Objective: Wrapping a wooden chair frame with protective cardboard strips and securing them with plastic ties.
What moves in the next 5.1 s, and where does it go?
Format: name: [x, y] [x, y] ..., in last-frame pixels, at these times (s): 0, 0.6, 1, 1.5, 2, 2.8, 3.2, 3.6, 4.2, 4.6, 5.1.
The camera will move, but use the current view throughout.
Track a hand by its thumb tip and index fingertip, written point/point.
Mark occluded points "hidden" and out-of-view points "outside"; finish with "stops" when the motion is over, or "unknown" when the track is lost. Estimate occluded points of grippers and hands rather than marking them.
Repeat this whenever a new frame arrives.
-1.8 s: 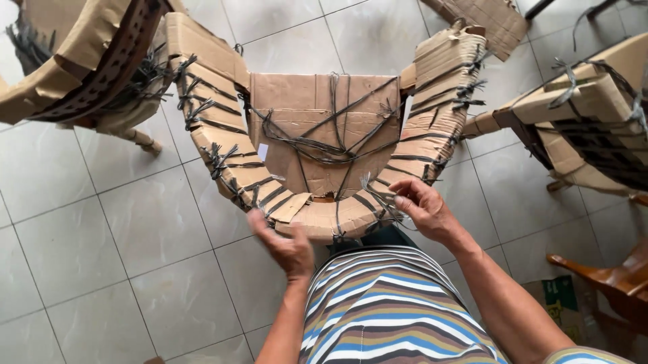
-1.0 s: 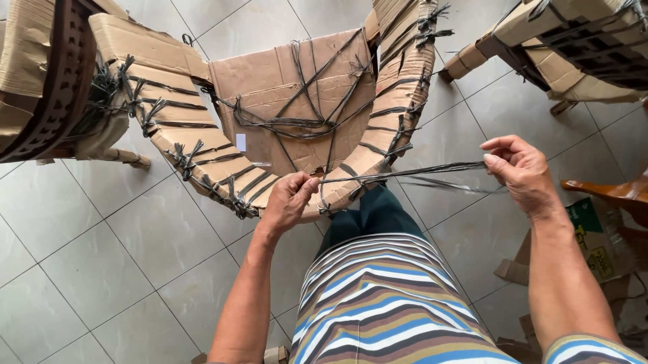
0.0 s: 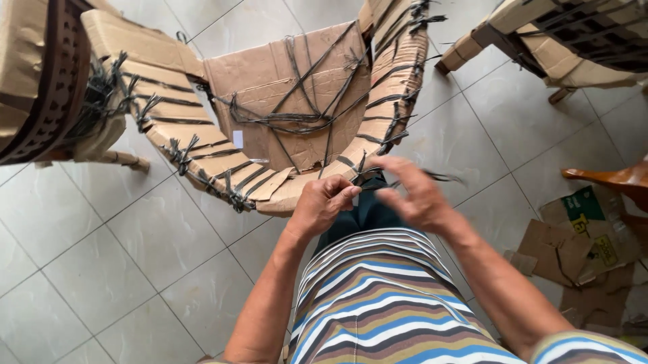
dark plastic tie strip: [425, 174] [376, 183] [390, 173] [439, 188] [395, 167] [336, 139] [341, 130] [375, 162] [386, 151] stops
left hand: [359, 188]/[357, 195] [339, 191]/[340, 198] [346, 186]/[345, 195] [332, 164]/[333, 162] [331, 155]/[333, 157] [318, 118]/[323, 121] [296, 110]/[302, 113] [361, 126]/[364, 133] [387, 163]/[394, 160] [388, 159]/[390, 161] [379, 153]/[379, 155]
right hand: [377, 190]/[371, 162] [364, 186]/[365, 192] [386, 184]/[385, 187] [461, 154]/[456, 157] [388, 145]/[382, 151] [377, 167]/[374, 172] [394, 172]/[389, 176] [402, 177]/[401, 186] [394, 153]/[394, 162] [396, 148]/[390, 147] [412, 162]/[409, 152]

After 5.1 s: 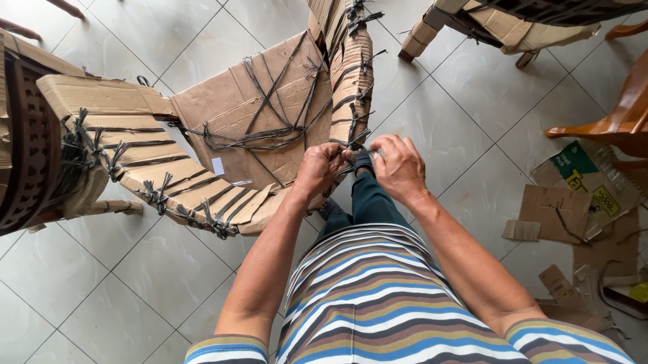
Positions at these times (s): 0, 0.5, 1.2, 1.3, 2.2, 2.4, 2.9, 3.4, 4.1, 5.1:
left hand: [346, 154]/[348, 156] [344, 149]/[345, 155] [350, 138]/[346, 154] [348, 137]/[345, 154] [347, 173]/[341, 165] [341, 161]/[338, 166] [321, 160]/[319, 166] [352, 157]/[352, 157] [348, 158]/[349, 153] [338, 159]/[330, 142]
right hand: [377, 157]/[372, 148] [353, 161]/[353, 149] [346, 156]/[350, 152] [346, 156]/[348, 154] [346, 158]/[341, 158] [348, 154]/[346, 154] [381, 167]/[380, 172] [377, 153]/[378, 162] [347, 149]/[339, 147] [344, 148]/[343, 145]

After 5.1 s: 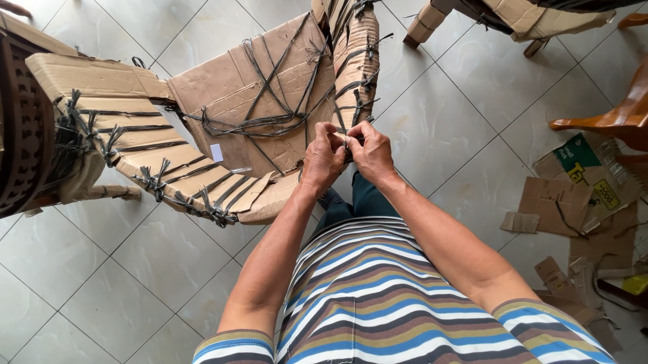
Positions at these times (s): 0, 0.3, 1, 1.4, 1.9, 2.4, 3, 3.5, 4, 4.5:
dark plastic tie strip: [343, 135] [342, 133] [343, 135] [340, 136] [347, 147] [332, 158] stops
left hand: [342, 149]/[334, 131] [341, 147]/[333, 132] [340, 153]/[341, 149] [344, 151]/[341, 150] [332, 156]/[329, 154] [329, 180]/[323, 165] [330, 201]/[332, 177] [309, 190]/[310, 187] [291, 175]/[292, 185] [292, 178]/[291, 185]
right hand: [348, 138]/[348, 134] [344, 144]/[340, 139] [347, 144]/[345, 147] [348, 144]/[347, 143] [359, 144]/[361, 151] [395, 157]/[392, 162] [411, 210]/[411, 212] [374, 164]/[370, 160] [370, 134]/[367, 124] [352, 84]/[383, 71]

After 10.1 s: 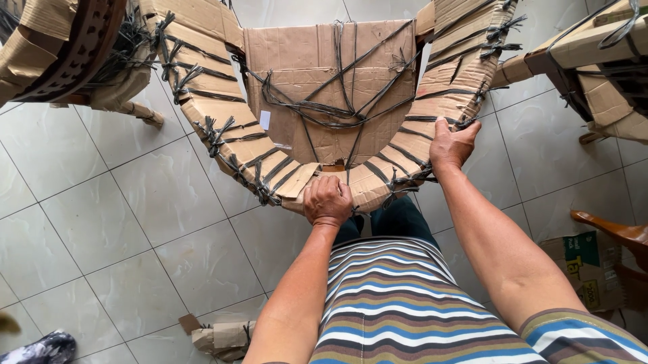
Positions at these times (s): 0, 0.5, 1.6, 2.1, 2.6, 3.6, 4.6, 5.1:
dark plastic tie strip: hidden hidden hidden hidden [333, 122] [305, 112] [385, 168] [440, 173]
left hand: [340, 184]/[337, 188] [340, 184]/[337, 188] [344, 181]/[339, 186] [339, 178]/[336, 183] [333, 179]/[332, 180] [334, 177]/[331, 177] [355, 204]/[346, 208] [338, 207]/[341, 218]
right hand: [442, 119]/[463, 121] [442, 119]/[463, 121] [446, 117]/[464, 120] [497, 87]/[495, 76] [381, 129]/[384, 129] [343, 131]/[349, 141] [429, 161]/[406, 142] [483, 167]/[472, 145]

